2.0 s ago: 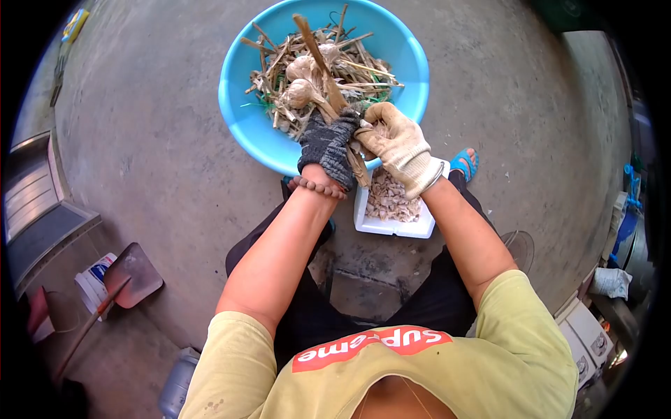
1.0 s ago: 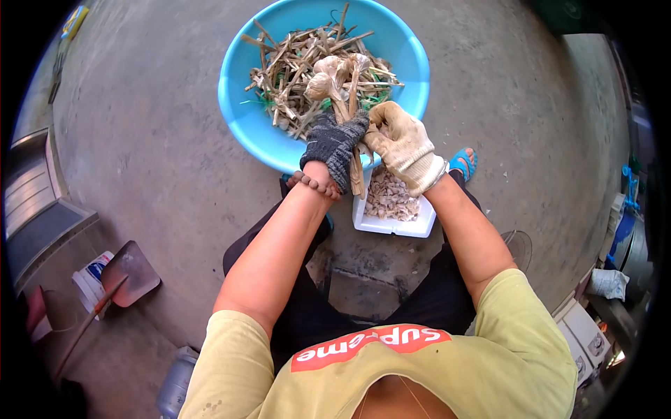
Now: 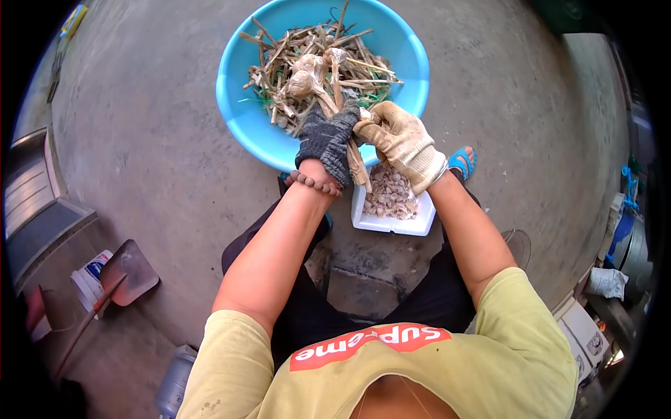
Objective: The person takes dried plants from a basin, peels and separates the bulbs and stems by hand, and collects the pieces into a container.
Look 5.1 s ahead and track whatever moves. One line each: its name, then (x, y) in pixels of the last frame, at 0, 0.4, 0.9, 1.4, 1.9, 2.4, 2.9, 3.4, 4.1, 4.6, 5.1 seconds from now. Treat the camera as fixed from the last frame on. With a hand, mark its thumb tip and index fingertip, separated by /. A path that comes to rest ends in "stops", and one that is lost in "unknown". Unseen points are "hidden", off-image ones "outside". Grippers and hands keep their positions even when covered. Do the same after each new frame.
bunch of dried garlic bulbs with stalks: (327, 101) (332, 100) (325, 101) (338, 102) (343, 108) (347, 109) (348, 108) (355, 113) (333, 101) (358, 109) (335, 96)
left hand: (355, 110)/(348, 102) (367, 116)/(351, 102) (352, 114)/(344, 110) (359, 111)/(359, 115) (365, 116)/(360, 120) (354, 117)/(360, 118) (366, 114)/(373, 116) (368, 125)/(373, 117) (355, 116)/(358, 118) (372, 125)/(372, 131) (353, 101)/(357, 105)
right hand: (355, 126)/(369, 128) (359, 134)/(365, 123) (362, 116)/(366, 112) (363, 120)/(364, 115) (368, 132)/(375, 123) (364, 133)/(373, 129) (368, 138)/(376, 126) (371, 145)/(379, 143) (374, 114)/(366, 111) (384, 133)/(384, 124) (408, 154)/(408, 135)

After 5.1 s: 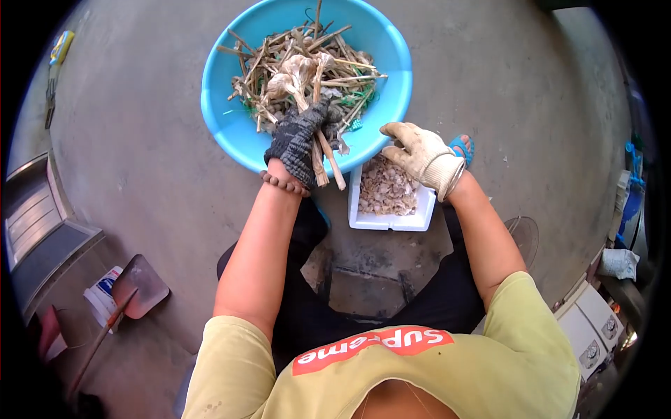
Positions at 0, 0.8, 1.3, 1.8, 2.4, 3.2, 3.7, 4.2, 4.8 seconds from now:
bunch of dried garlic bulbs with stalks: (304, 102) (332, 110) (333, 109) (317, 107) (321, 108) (309, 108) (326, 109) (319, 107) (332, 109)
left hand: (322, 104)/(329, 107) (351, 137)/(353, 124) (366, 137)/(360, 129) (346, 136)/(339, 120) (347, 135)/(339, 118) (342, 134)/(331, 128) (352, 132)/(329, 105) (353, 132)/(330, 114) (355, 142)/(332, 109)
right hand: (390, 151)/(390, 131) (357, 128)/(358, 104) (367, 93)/(357, 104) (334, 117)/(347, 106) (355, 104)/(347, 110) (341, 118)/(340, 115) (350, 130)/(353, 121) (357, 131)/(352, 119) (354, 135)/(352, 120)

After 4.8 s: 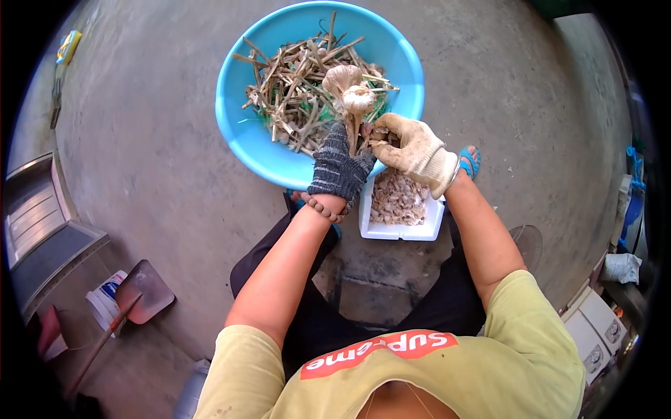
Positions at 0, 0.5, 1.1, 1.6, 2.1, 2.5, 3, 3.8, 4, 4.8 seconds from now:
bunch of dried garlic bulbs with stalks: (353, 122) (344, 124) (332, 117) (339, 117) (360, 127) (352, 122) (343, 120) (359, 127) stops
left hand: (374, 154)/(352, 122) (372, 152)/(355, 126) (368, 145)/(348, 132) (367, 140)/(360, 141) (383, 152)/(373, 140) (380, 147)/(366, 148) (374, 138)/(364, 142) (377, 150)/(368, 151) (378, 148)/(371, 150) (380, 152)/(368, 137)
right hand: (376, 148)/(373, 132) (370, 147)/(366, 135) (365, 137)/(361, 137) (384, 122)/(385, 129) (370, 136)/(377, 129) (379, 125)/(377, 131) (378, 126)/(370, 124) (382, 150)/(371, 138) (381, 152)/(374, 143) (382, 130)/(379, 129)

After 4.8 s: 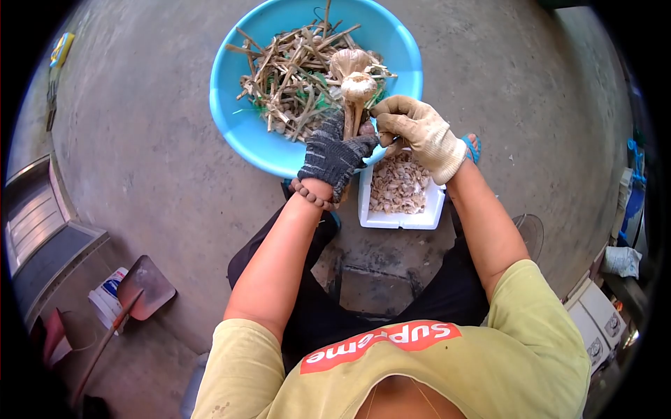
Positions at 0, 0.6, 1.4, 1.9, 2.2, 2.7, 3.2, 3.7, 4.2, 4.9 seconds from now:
bunch of dried garlic bulbs with stalks: (353, 110) (365, 122) (372, 126) (334, 114) (338, 107) (366, 114) (371, 111) (356, 111) (328, 108) (330, 106)
left hand: (377, 139)/(365, 124) (382, 158)/(370, 130) (391, 158)/(377, 119) (361, 131)/(348, 129) (363, 124)/(347, 120) (381, 147)/(369, 125) (389, 152)/(380, 134) (381, 137)/(375, 130) (360, 121)/(352, 113) (364, 117)/(356, 111)
right hand: (379, 116)/(375, 115) (376, 144)/(381, 144) (371, 148)/(370, 137) (400, 183)/(400, 167) (387, 139)/(388, 116) (369, 131)/(378, 106) (379, 134)/(375, 119) (396, 90)/(378, 124) (376, 106)/(374, 107) (374, 127)/(370, 101)

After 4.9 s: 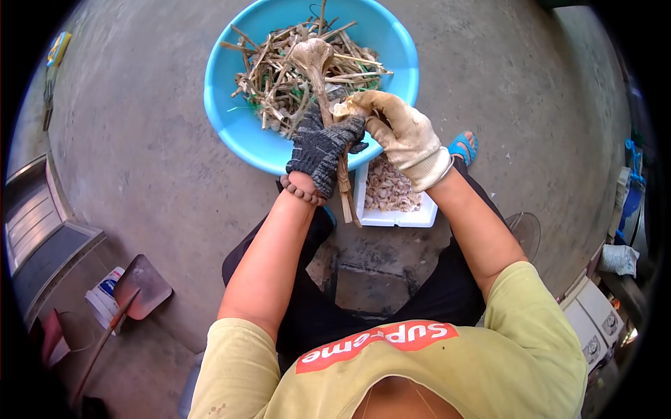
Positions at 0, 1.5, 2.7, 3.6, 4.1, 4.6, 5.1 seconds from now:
bunch of dried garlic bulbs with stalks: (324, 103) (325, 104) (319, 101) (306, 103) (312, 103) (311, 103) (320, 107)
left hand: (358, 114)/(351, 108) (368, 129)/(352, 118) (345, 114)/(348, 110) (342, 125)/(337, 115) (344, 126)/(345, 128) (343, 140)/(347, 131) (335, 145)/(344, 138)
right hand: (369, 124)/(364, 98) (365, 142)/(356, 110) (355, 121)/(361, 105) (347, 118)/(348, 98) (354, 133)/(353, 109) (360, 131)/(357, 119) (354, 140)/(345, 112)

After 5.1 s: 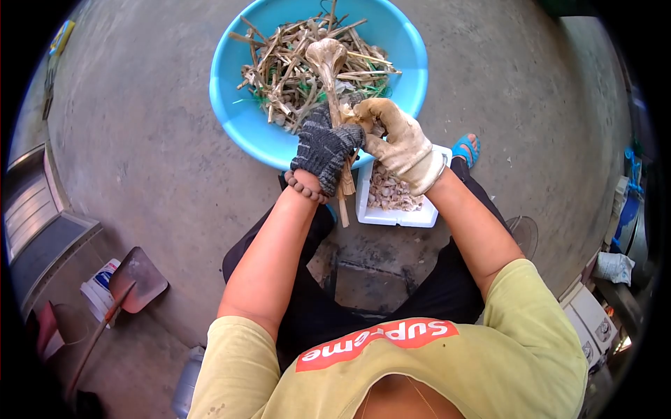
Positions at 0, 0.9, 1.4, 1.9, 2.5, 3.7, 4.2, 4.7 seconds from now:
bunch of dried garlic bulbs with stalks: (333, 103) (327, 101) (335, 102) (331, 104) (349, 108) (333, 105) (324, 105) (326, 103)
left hand: (347, 143)/(356, 135) (351, 123)/(353, 113) (362, 132)/(353, 117) (363, 130)/(362, 120) (370, 140)/(358, 123) (362, 124)/(361, 122) (363, 120)/(362, 120) (366, 122)/(361, 115)
right hand: (366, 138)/(359, 110) (362, 133)/(369, 110) (360, 131)/(374, 107) (359, 147)/(358, 109) (363, 151)/(364, 129) (372, 121)/(375, 110) (375, 127)/(376, 118) (372, 123)/(370, 111)

